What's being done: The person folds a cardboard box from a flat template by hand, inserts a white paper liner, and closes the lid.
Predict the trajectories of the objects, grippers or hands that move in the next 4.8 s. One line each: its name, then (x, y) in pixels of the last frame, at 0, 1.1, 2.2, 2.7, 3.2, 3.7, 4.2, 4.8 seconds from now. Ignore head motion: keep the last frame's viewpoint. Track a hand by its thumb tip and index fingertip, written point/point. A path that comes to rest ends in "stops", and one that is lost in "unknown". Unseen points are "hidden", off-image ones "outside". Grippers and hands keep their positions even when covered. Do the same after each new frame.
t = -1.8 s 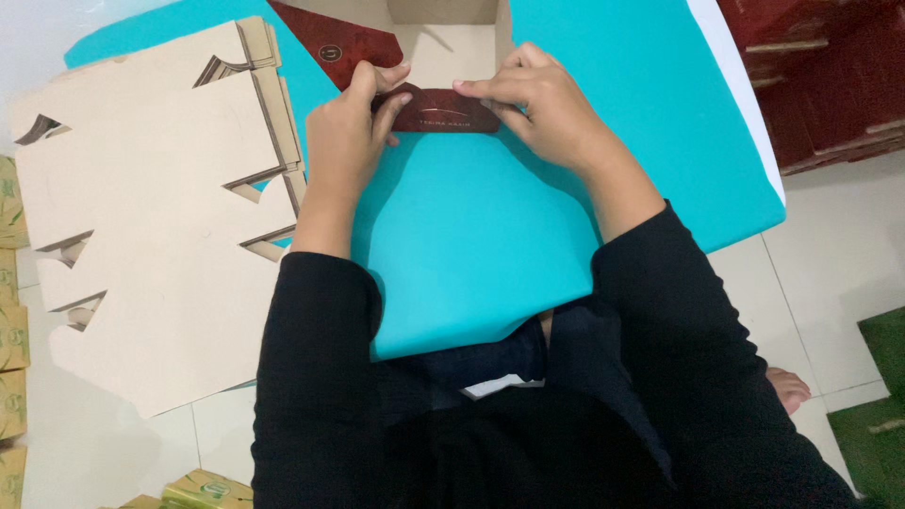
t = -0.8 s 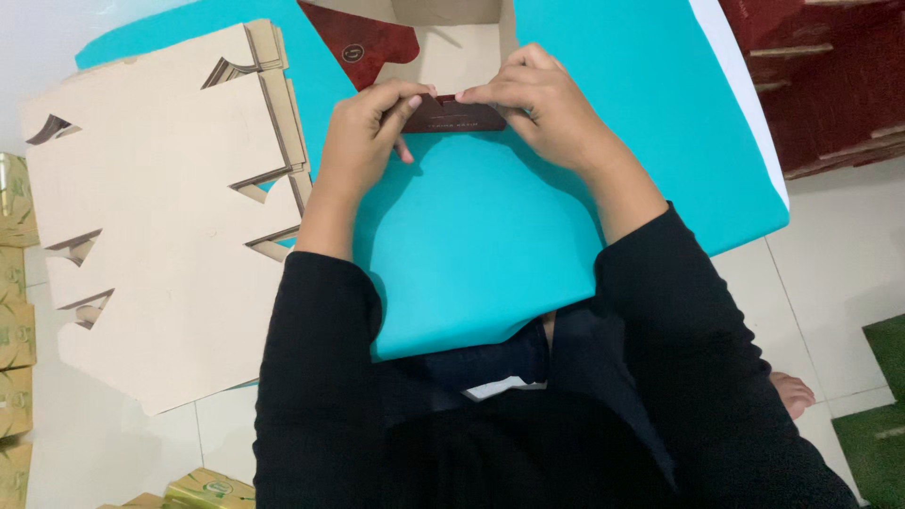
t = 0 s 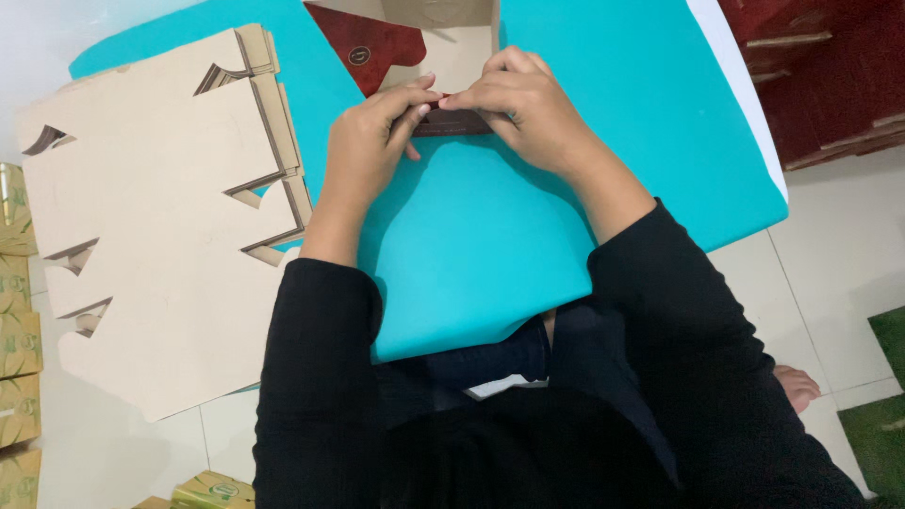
maroon cardboard box with patterned tan lid: (438, 71) (450, 54) (462, 86) stops
left hand: (421, 109)/(437, 103) (434, 108)/(425, 91) (406, 117)/(361, 38) (416, 118)/(384, 71) stops
right hand: (468, 105)/(446, 103) (449, 122)/(440, 99) (535, 54)/(515, 17) outside outside outside outside outside

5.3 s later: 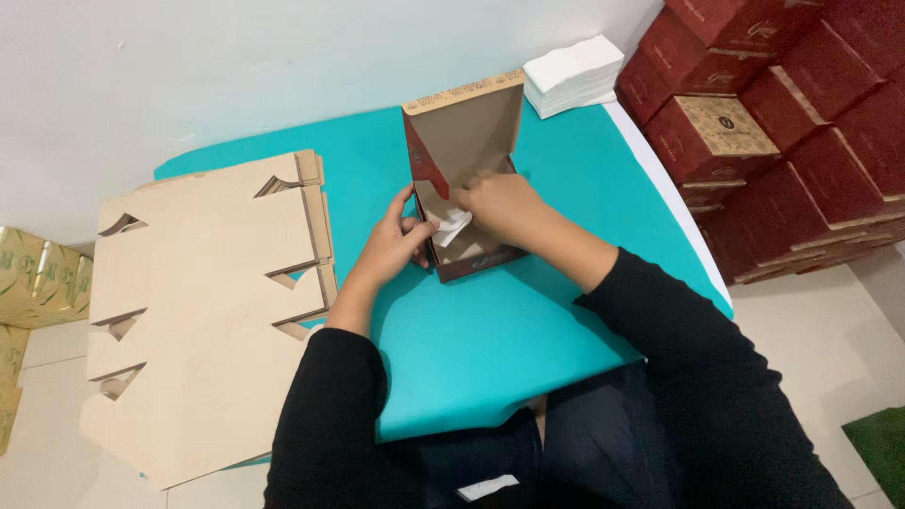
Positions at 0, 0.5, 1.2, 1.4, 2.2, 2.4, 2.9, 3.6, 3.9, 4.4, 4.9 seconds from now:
maroon cardboard box with patterned tan lid: (470, 201) (472, 201) (481, 202) (484, 205) (487, 211) (488, 211) (485, 213) stops
white paper liner: (454, 225) (463, 232) (490, 229) stops
left hand: (438, 227)/(417, 192) (439, 224)/(415, 190) (447, 182)/(408, 138) (443, 193)/(409, 144) (440, 199)/(419, 151) (440, 197)/(417, 150) (438, 194)/(412, 151) (437, 198)/(412, 154) (435, 207)/(415, 158) (439, 220)/(420, 168) (428, 240)/(432, 183)
right hand: (479, 212)/(467, 208) (474, 248)/(476, 228) (524, 151)/(521, 112) (533, 159)/(529, 126) (531, 183)/(529, 145) (532, 184)/(529, 146) (529, 183)/(528, 147) (530, 184)/(528, 148) (533, 189)/(526, 156) (535, 205)/(526, 166) (543, 213)/(524, 177)

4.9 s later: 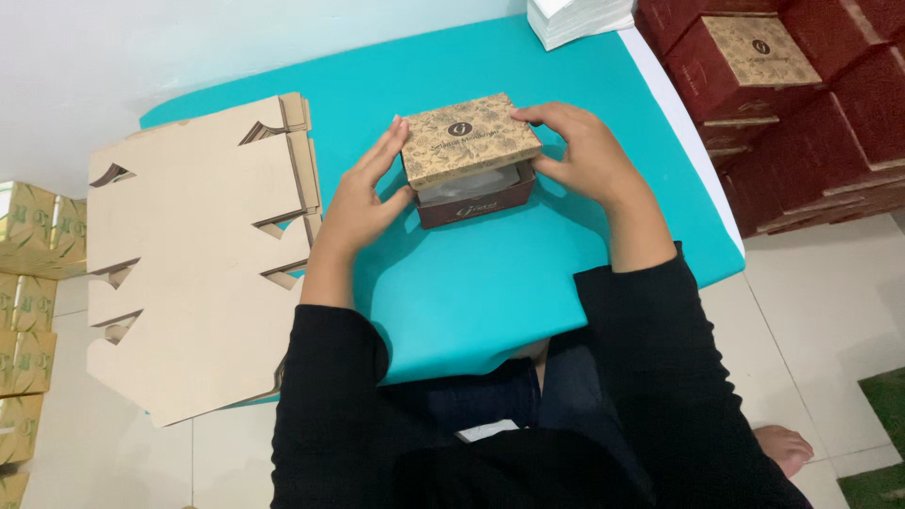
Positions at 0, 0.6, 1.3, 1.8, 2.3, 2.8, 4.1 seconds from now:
maroon cardboard box with patterned tan lid: (470, 163) (467, 161) (466, 161) (465, 162) (465, 162) (464, 161) (477, 145)
left hand: (409, 188)/(410, 124) (408, 192)/(410, 132) (428, 196)/(411, 136) (429, 198)/(415, 142) (431, 202)/(414, 142) (434, 199)/(406, 132) (440, 177)/(404, 144)
right hand: (536, 157)/(513, 116) (538, 171)/(514, 126) (526, 166)/(513, 153) (523, 170)/(516, 160) (522, 172)/(517, 166) (520, 179)/(517, 169) (487, 208)/(474, 159)

